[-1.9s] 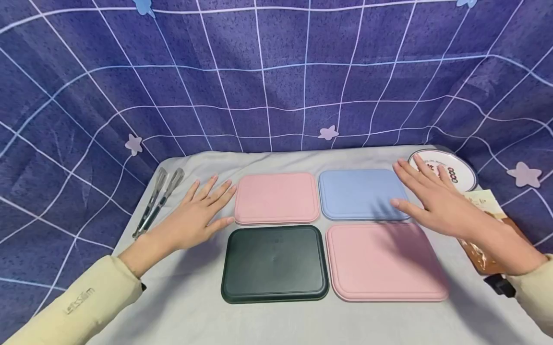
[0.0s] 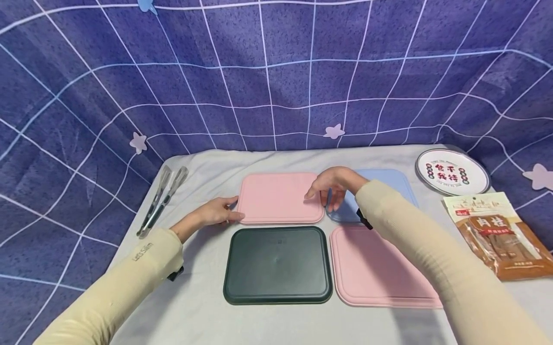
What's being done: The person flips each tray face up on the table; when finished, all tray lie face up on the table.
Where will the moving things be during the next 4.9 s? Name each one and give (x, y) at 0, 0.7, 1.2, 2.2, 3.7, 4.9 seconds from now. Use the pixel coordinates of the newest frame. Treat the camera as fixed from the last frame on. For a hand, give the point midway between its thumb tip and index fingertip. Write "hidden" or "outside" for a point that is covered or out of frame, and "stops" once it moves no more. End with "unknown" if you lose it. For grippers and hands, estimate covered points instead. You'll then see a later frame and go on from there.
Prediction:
pink plastic tray: (281, 197) (280, 198) (279, 198) (277, 196) (272, 186) (277, 180)
left hand: (236, 205) (234, 204) (233, 203) (232, 200) (229, 180) (240, 165)
right hand: (306, 199) (308, 200) (305, 197) (307, 195) (303, 194) (260, 141)

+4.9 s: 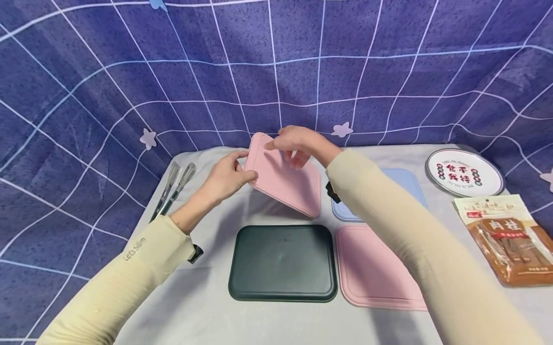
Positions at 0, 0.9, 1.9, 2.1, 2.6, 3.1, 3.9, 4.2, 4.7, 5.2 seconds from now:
pink plastic tray: (283, 178) (291, 179) (309, 171) (323, 167) (320, 161) (311, 167) (297, 175) (291, 179) (286, 182) (286, 187)
left hand: (247, 162) (258, 157) (273, 183) (267, 186) (255, 178) (252, 178) (242, 181) (238, 182) stops
right hand: (267, 138) (259, 143) (288, 131) (309, 115) (346, 126) (341, 136) (331, 150) (329, 163) (324, 171) (325, 178)

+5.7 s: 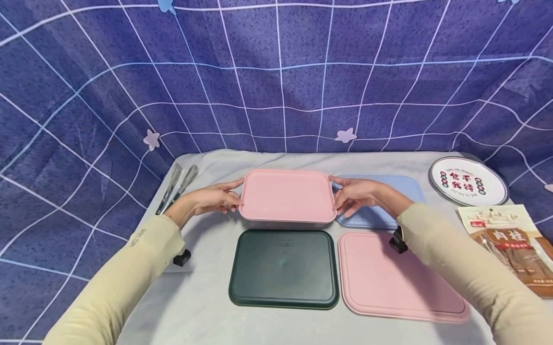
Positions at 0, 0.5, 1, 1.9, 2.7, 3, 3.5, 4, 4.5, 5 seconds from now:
left hand: (239, 190) (237, 194) (238, 196) (239, 198) (239, 198) (239, 198) (240, 198) (253, 175) (310, 183) (330, 199)
right hand: (326, 191) (322, 192) (321, 192) (321, 192) (321, 203) (321, 202) (322, 202) (341, 180) (405, 191) (415, 194)

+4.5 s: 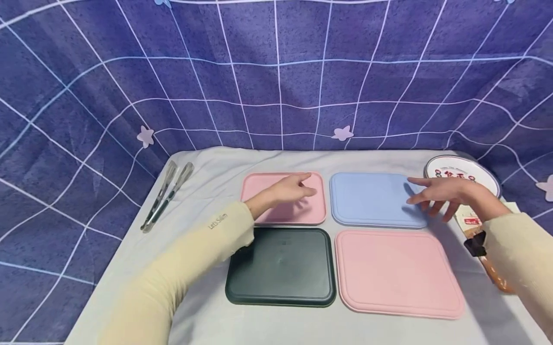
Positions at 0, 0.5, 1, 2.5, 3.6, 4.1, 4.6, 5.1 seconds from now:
light blue plastic tray: (378, 199) (378, 199) (378, 199) (378, 196) (375, 192) (376, 190) (377, 188) (379, 187)
left hand: (308, 181) (327, 197) (330, 203) (329, 196) (329, 188) (332, 184) (337, 179) (339, 176)
right hand: (401, 189) (411, 191) (411, 192) (415, 195) (410, 194) stops

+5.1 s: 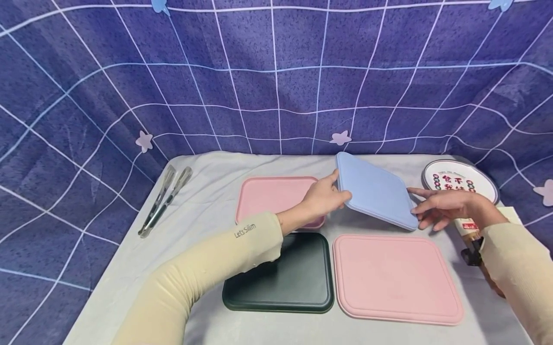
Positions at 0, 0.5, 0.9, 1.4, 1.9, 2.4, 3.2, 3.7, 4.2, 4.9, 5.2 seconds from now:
light blue plastic tray: (377, 192) (378, 190) (378, 190) (379, 190) (379, 191) (381, 191) (404, 175) (398, 161) (389, 172) (384, 183) (380, 191)
left hand: (337, 180) (339, 178) (343, 177) (343, 178) (345, 176) (351, 176) (354, 187) (331, 177) (323, 181) (322, 182) (321, 186)
right hand: (406, 200) (406, 199) (396, 189) (346, 152) (340, 165) (349, 159) (381, 131) (421, 117) (423, 137) (419, 161) (416, 176)

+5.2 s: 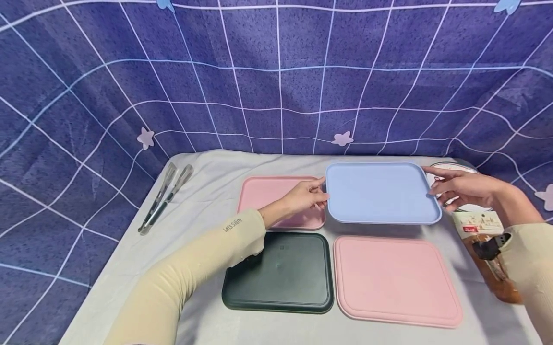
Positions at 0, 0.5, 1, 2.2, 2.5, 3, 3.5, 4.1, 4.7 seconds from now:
light blue plastic tray: (382, 193) (382, 193) (380, 201) (375, 201) stops
left hand: (322, 186) (324, 186) (324, 194) stops
right hand: (418, 178) (418, 182) (417, 194) (413, 197) stops

